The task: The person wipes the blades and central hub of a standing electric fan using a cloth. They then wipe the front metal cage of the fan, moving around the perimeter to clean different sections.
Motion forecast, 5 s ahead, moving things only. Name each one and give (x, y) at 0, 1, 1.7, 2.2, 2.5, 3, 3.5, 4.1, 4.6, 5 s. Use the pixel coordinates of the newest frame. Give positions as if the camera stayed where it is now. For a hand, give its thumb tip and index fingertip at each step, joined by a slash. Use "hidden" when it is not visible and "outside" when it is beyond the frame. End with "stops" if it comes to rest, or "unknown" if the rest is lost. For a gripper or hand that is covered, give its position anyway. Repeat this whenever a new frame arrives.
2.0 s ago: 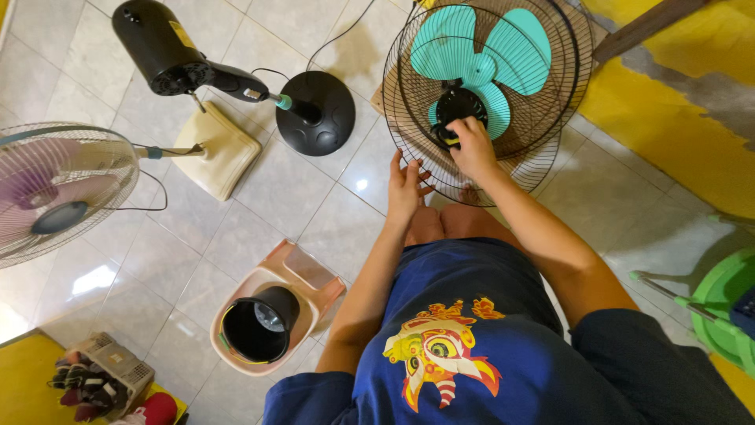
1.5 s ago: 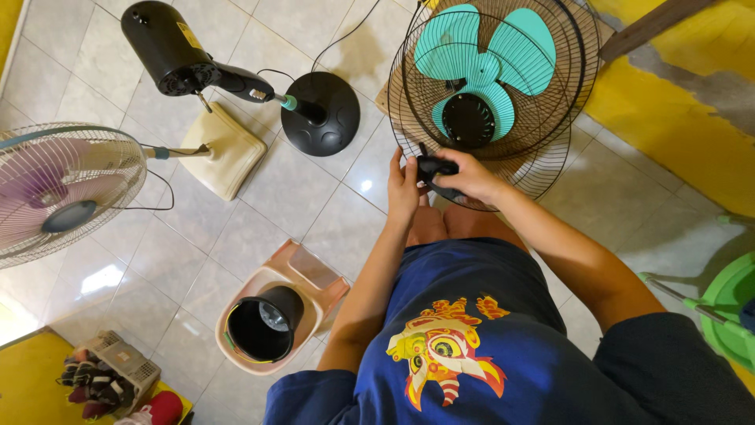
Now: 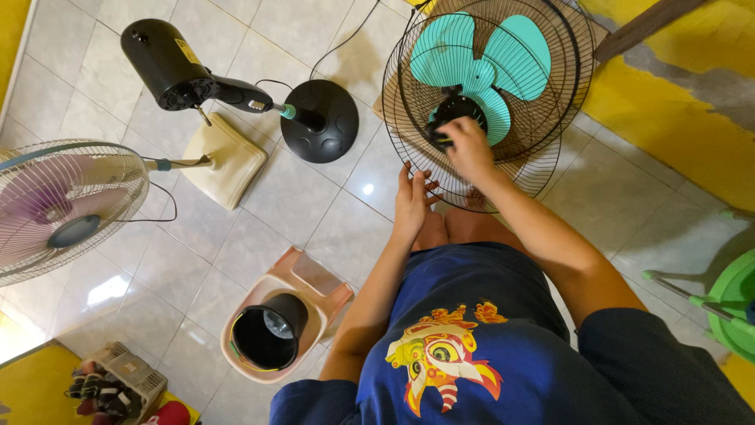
black wire fan grille with round hub: (460, 120) (458, 123) (458, 122) (457, 121) (458, 119) (459, 121) (458, 128) (474, 107) (483, 94) (491, 79)
black and yellow cloth: (441, 132) (423, 177) (419, 165) (423, 174) (443, 147) (436, 184) (432, 182) (458, 130) (460, 109) (467, 101)
left hand: (420, 174)/(410, 162) (410, 170)/(399, 160) (406, 170)/(408, 161) (410, 169)/(399, 159) (418, 171)/(402, 158) (405, 167)/(393, 158) (415, 170)/(414, 166) (388, 187)/(396, 165) (388, 183)/(397, 160) (398, 181)/(404, 154)
right hand: (445, 151)/(437, 133) (425, 186)/(420, 167) (419, 174)/(416, 158) (427, 185)/(422, 167) (445, 161)/(440, 144) (437, 206)/(435, 181) (434, 194)/(431, 178) (471, 144)/(466, 123) (473, 110)/(461, 95) (477, 118)/(470, 92)

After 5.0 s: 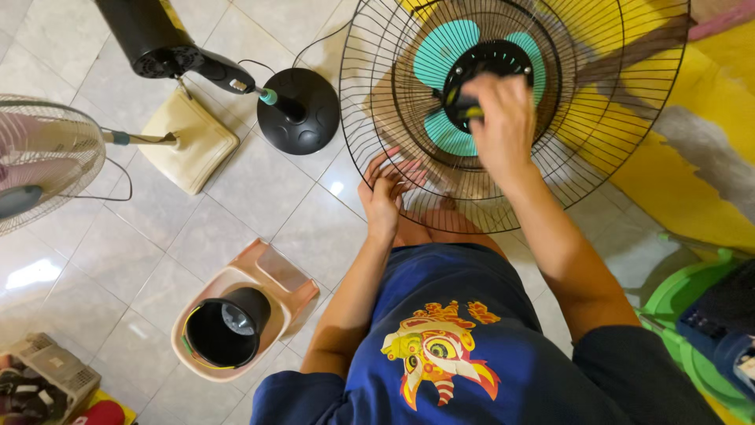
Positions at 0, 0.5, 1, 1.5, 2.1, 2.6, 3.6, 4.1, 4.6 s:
black wire fan grille with round hub: (490, 86) (493, 91) (467, 93) (453, 76) (444, 84) (481, 99) (513, 116) (484, 103) (464, 88)
black and yellow cloth: (466, 104) (444, 141) (505, 95) (486, 129) (465, 145) (417, 140) (450, 50) (573, 18) (426, 188)
left hand: (389, 177)/(397, 150) (383, 175)/(393, 149) (372, 179)/(379, 152) (367, 172)/(372, 144) (366, 175)/(367, 146) (380, 179)/(387, 152) (396, 182)/(406, 158) (378, 180)/(390, 152) (367, 171)/(374, 145)
right hand: (473, 123)/(471, 95) (467, 151)/(447, 146) (511, 117)/(504, 85) (490, 152)/(479, 126) (468, 171)/(458, 147) (423, 160)/(428, 138) (466, 68)/(459, 46) (578, 62)/(575, 20) (445, 196)/(432, 187)

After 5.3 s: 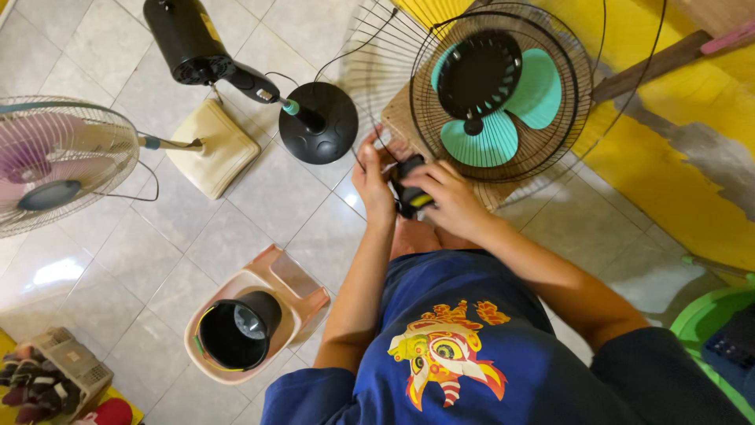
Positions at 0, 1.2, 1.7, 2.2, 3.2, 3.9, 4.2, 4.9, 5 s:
black wire fan grille with round hub: (479, 74) (456, 43) (459, 58) (466, 61) (468, 39) (458, 53) (464, 53) (457, 62) (458, 61)
black and yellow cloth: (410, 189) (451, 159) (435, 198) (456, 189) (418, 188) (454, 187) (437, 174) (443, 198) (465, 193)
left hand: (367, 148)/(379, 130) (346, 139)/(359, 118) (347, 138)/(358, 121) (349, 133)/(360, 117) (383, 155)/(392, 140) (353, 148)/(369, 134) (365, 148)/(381, 136) (357, 148)/(374, 135) (354, 145)/(370, 133)
right hand: (426, 205)/(409, 182) (461, 178)/(466, 147) (471, 202)/(442, 189) (471, 195)/(460, 185) (444, 208)/(428, 191) (483, 190)/(461, 180) (467, 187)/(446, 170) (472, 211)/(451, 194) (492, 199)/(475, 183)

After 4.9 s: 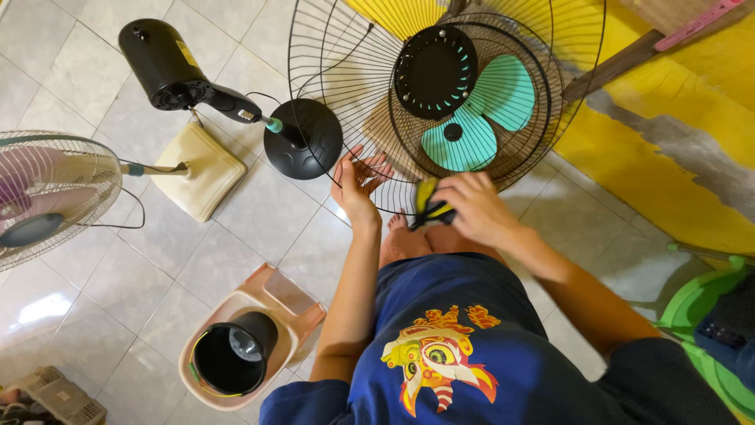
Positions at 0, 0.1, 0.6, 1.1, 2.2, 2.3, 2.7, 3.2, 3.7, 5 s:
black wire fan grille with round hub: (435, 72) (437, 71) (443, 73) (440, 62) (446, 75) (438, 78) (445, 74) (440, 85) (445, 78) (429, 100)
black and yellow cloth: (432, 204) (453, 197) (466, 192) (402, 195) (427, 174) (472, 133) (396, 198) (447, 204) (408, 209) (404, 191)
left hand: (344, 159)/(361, 146) (340, 157)/(357, 144) (338, 153)/(346, 139) (349, 163)/(374, 152) (345, 167)/(375, 159) (337, 169)/(368, 160) (343, 160)/(372, 154) (321, 140)/(353, 141) (344, 164)/(365, 151) (342, 147)/(369, 136)
right hand: (461, 215)/(440, 200) (480, 202)/(462, 187) (479, 192)/(469, 182) (436, 205)/(411, 187) (448, 175)/(435, 167) (495, 146)/(481, 134) (420, 203)/(403, 192) (460, 221)/(455, 197) (434, 217)/(418, 200) (419, 208)/(409, 186)

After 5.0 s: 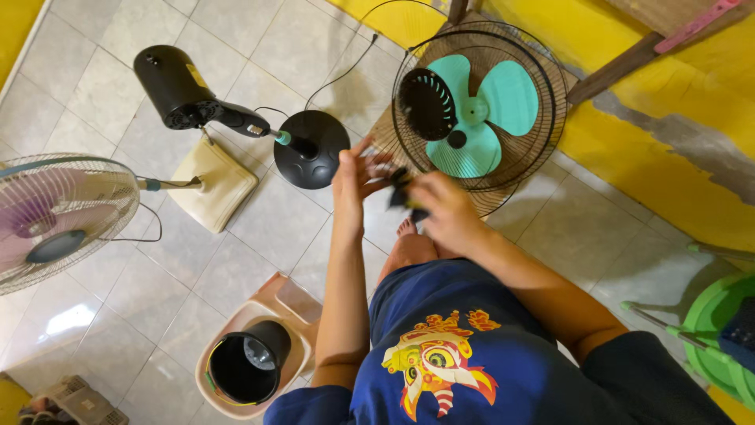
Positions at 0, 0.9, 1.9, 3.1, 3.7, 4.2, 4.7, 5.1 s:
black wire fan grille with round hub: (427, 104) (443, 108) (483, 124) (483, 116) stops
black and yellow cloth: (406, 195) (555, 180) (411, 182) (449, 142) (485, 115) (421, 171) (443, 164) (466, 144)
left hand: (343, 154)/(371, 143) (337, 165)/(351, 174) (383, 174)/(407, 163) (413, 184)/(417, 170) (415, 177)/(438, 179) (423, 192)/(429, 181) (433, 195)/(427, 177) (440, 199)/(443, 189)
right hand: (421, 211)/(410, 190) (573, 153)/(568, 157) (425, 205)/(420, 177) (459, 152)/(455, 131) (480, 124)/(488, 109) (433, 186)/(430, 168) (441, 177)/(445, 157) (467, 155)/(471, 138)

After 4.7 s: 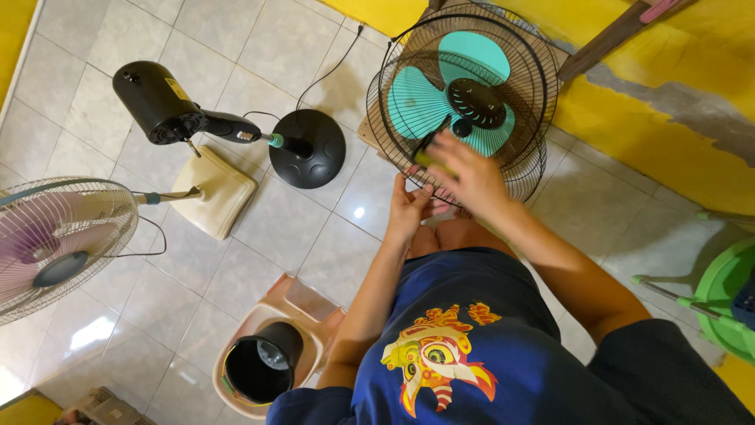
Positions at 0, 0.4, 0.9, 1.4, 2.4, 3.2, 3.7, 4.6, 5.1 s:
black wire fan grille with round hub: (477, 104) (474, 101) (474, 99) (480, 97) (482, 100) (489, 106) (481, 104) (481, 103) (495, 107)
black and yellow cloth: (432, 157) (454, 134) (462, 132) (428, 178) (456, 127) (449, 177) (461, 121) (438, 136) (453, 191)
left hand: (426, 189)/(419, 170) (433, 192)/(436, 181) (436, 188)/(439, 176) (433, 199)/(441, 174) (455, 199)/(460, 194) (416, 174)/(431, 167) (422, 177)/(439, 182) (391, 177)/(454, 181) (404, 162)/(426, 154)
right hand: (431, 171)/(433, 149) (456, 145)/(458, 127) (478, 133)/(468, 116) (441, 208)/(434, 177) (461, 132)/(463, 118) (447, 197)/(445, 159) (475, 124)/(460, 110) (455, 154)/(441, 130) (468, 212)/(450, 185)

